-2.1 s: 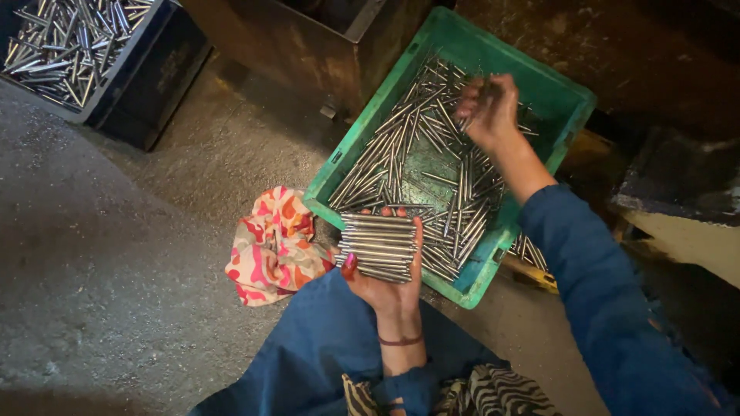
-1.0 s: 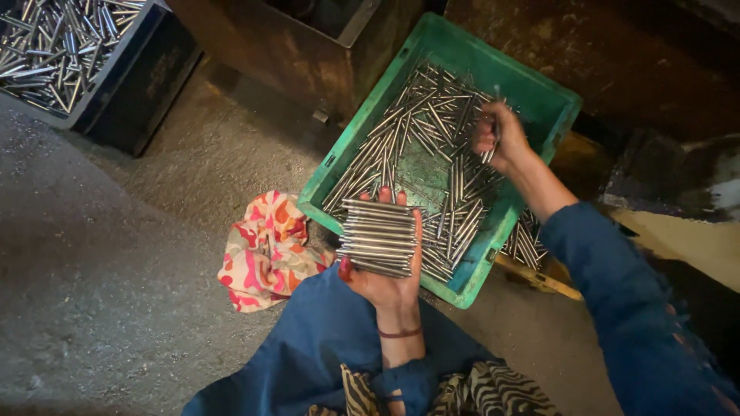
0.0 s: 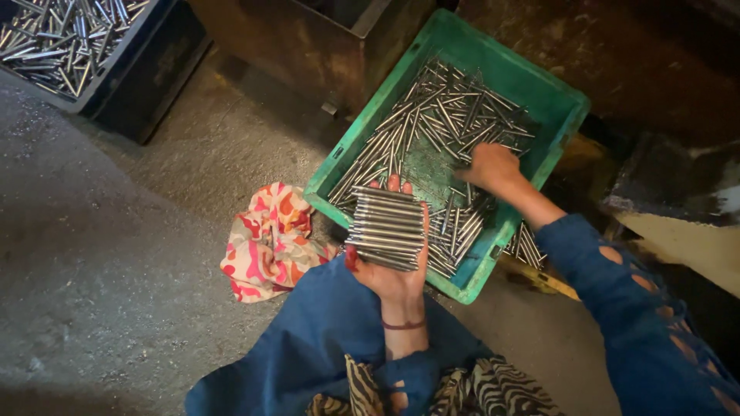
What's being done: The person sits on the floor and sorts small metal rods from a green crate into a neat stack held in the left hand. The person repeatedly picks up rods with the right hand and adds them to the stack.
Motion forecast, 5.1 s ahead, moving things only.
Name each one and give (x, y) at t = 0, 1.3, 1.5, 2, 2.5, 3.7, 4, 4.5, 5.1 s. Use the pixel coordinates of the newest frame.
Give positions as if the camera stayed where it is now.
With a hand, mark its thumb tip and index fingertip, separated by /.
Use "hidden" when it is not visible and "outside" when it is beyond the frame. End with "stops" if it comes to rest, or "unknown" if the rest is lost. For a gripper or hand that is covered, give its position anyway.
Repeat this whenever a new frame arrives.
stack of metal rods: (387, 229) (388, 231) (387, 231) (385, 230) (380, 230) (385, 236) (383, 236) (349, 252) (323, 289)
small handful of metal rods: hidden (479, 166) (468, 157) (472, 166) (468, 196) (461, 168) (448, 213) (472, 170) (442, 204)
left hand: (346, 242)/(373, 184) (350, 244)/(373, 187) (349, 245)/(372, 187) (349, 244)/(370, 187) (344, 244)/(364, 188) (349, 250)/(370, 192) (347, 250)/(367, 193) (315, 277)/(330, 213) (285, 318)/(301, 249)
right hand: (456, 177)/(483, 170) (490, 143)/(481, 149) (473, 146)/(456, 151) (479, 133)/(480, 147) (468, 217)/(488, 204) (447, 187)/(445, 182) (460, 222)/(454, 208) (467, 163)/(463, 171) (429, 241)/(414, 240)

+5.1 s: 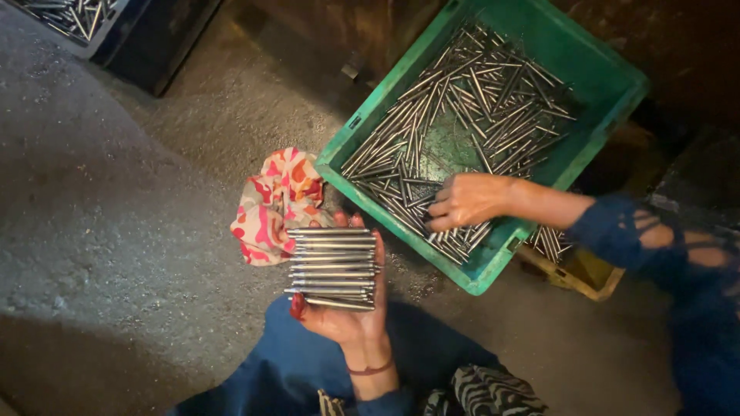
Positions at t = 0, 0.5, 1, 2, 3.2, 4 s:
stack of metal rods: (333, 268) (326, 269) (328, 261) (341, 254) (354, 232) (349, 221)
small handful of metal rods: (464, 184) (440, 207) (401, 198) (453, 187) (352, 173) hidden
left hand: (293, 295)/(313, 225) (286, 291)/(306, 222) (288, 284)/(309, 218) (303, 274)/(324, 210) (311, 249)/(337, 199) (323, 234)/(339, 189)
right hand: (447, 222)/(431, 221) (448, 200)/(443, 190) (402, 220)/(422, 205) (440, 199)/(447, 199) (368, 200)/(373, 181) (377, 229)/(331, 190)

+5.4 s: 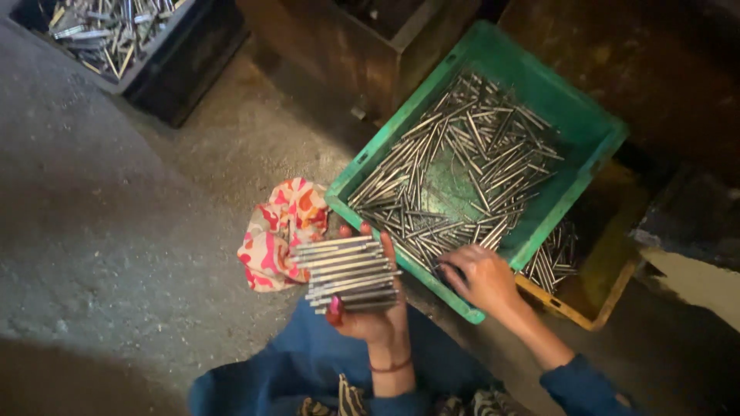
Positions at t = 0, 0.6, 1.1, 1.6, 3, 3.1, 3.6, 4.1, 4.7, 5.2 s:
stack of metal rods: (349, 274) (258, 238) (242, 213) (264, 206) (254, 205) (244, 206) (192, 236) (185, 234) (185, 225) (178, 227)
left hand: (331, 297)/(325, 237) (225, 265)/(241, 190) (201, 222)/(233, 166) (235, 218)/(254, 168) (226, 217)/(243, 172) (214, 221)/(232, 173) (154, 261)/(173, 205) (145, 259)/(169, 206) (145, 252)/(168, 195) (149, 251)/(156, 203)
right hand: (444, 265)/(444, 254) (454, 250)/(454, 241) (456, 260)/(456, 252) (450, 256)/(454, 251) (413, 142)/(409, 148) (384, 145)/(382, 148) (272, 133)/(271, 126) (309, 175)/(315, 175) (306, 193)/(309, 187) (306, 181)/(309, 174)

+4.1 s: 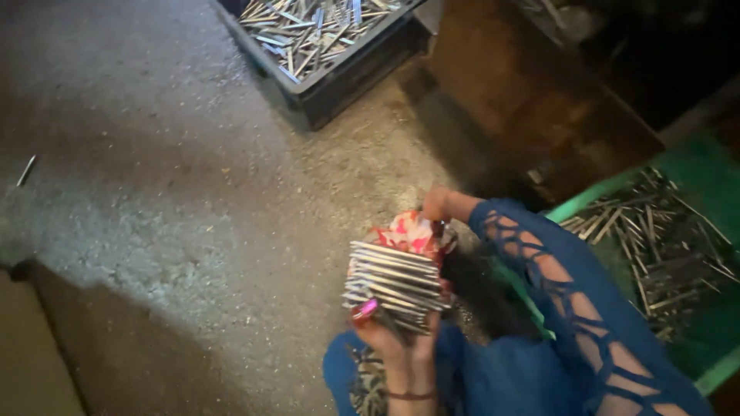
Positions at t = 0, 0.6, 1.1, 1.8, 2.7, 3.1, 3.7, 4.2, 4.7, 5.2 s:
stack of metal rods: (394, 284) (407, 280) (388, 273) (416, 261) (420, 266) (442, 267) (443, 262) (453, 263) (470, 259) (460, 257)
small handful of metal rods: hidden hidden hidden hidden hidden hidden hidden hidden (596, 287) (583, 270)
left hand: (356, 300)/(378, 245) (366, 297)/(389, 237) (357, 290)/(367, 237) (394, 262)/(422, 217) (375, 277)/(406, 220) (387, 274)/(421, 220) (398, 268)/(441, 218) (406, 266)/(455, 220) (424, 253)/(473, 217) (416, 254)/(459, 216)
right hand: (433, 220)/(437, 221) (425, 237)/(427, 231) (439, 230)/(442, 223) (432, 290)/(434, 268) (444, 282)/(438, 268) (526, 257)/(486, 205) (572, 266)/(566, 258) (551, 295)/(553, 288) (602, 277)/(590, 267) (561, 268)/(562, 264)

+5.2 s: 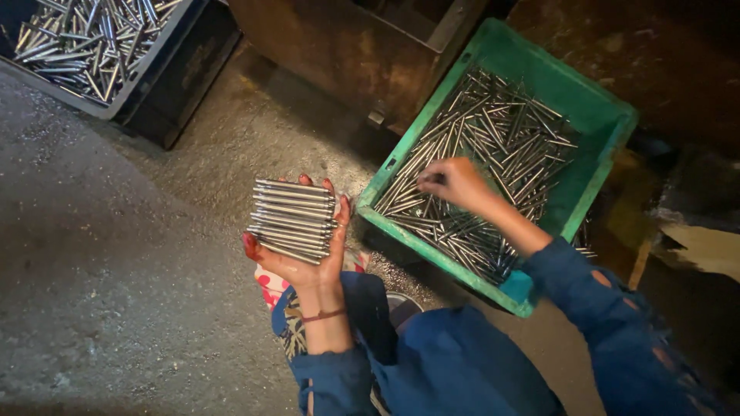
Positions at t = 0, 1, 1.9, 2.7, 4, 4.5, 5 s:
small handful of metal rods: (437, 179) (438, 169) (419, 208) (427, 168) (470, 154) (460, 125) (479, 141)
right hand: (419, 186)/(421, 182) (432, 149)/(444, 167) (423, 212)/(425, 207) (437, 170)/(421, 160) (463, 129)/(461, 141) (438, 124)/(464, 132) (490, 113)/(482, 123)

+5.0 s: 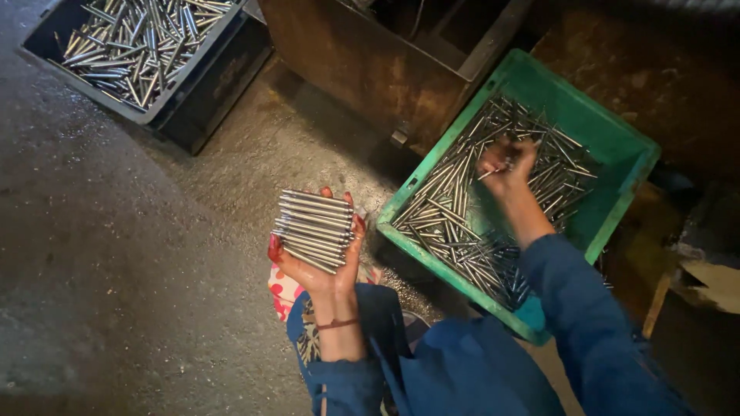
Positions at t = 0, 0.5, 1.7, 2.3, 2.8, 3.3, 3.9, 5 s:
stack of metal rods: (313, 230) (315, 229) (307, 233) (315, 233) (327, 225) (336, 226) (347, 234) (333, 223)
small handful of metal rods: (499, 165) (455, 180) (522, 220) (434, 183) (349, 189) (313, 198) hidden hidden
left hand: (270, 235)/(304, 194) (274, 235)/(307, 193) (266, 239)/(295, 198) (272, 239)/(299, 198) (286, 228)/(315, 194) (297, 221)/(324, 191) (307, 216)/(333, 186) (302, 234)/(321, 194)
right hand: (512, 139)/(504, 149) (450, 182)/(448, 171) (514, 225)/(514, 227) (439, 202)/(447, 196) (364, 209)/(368, 205) (334, 218)/(323, 199) (347, 221)/(338, 219) (337, 190)/(302, 178)

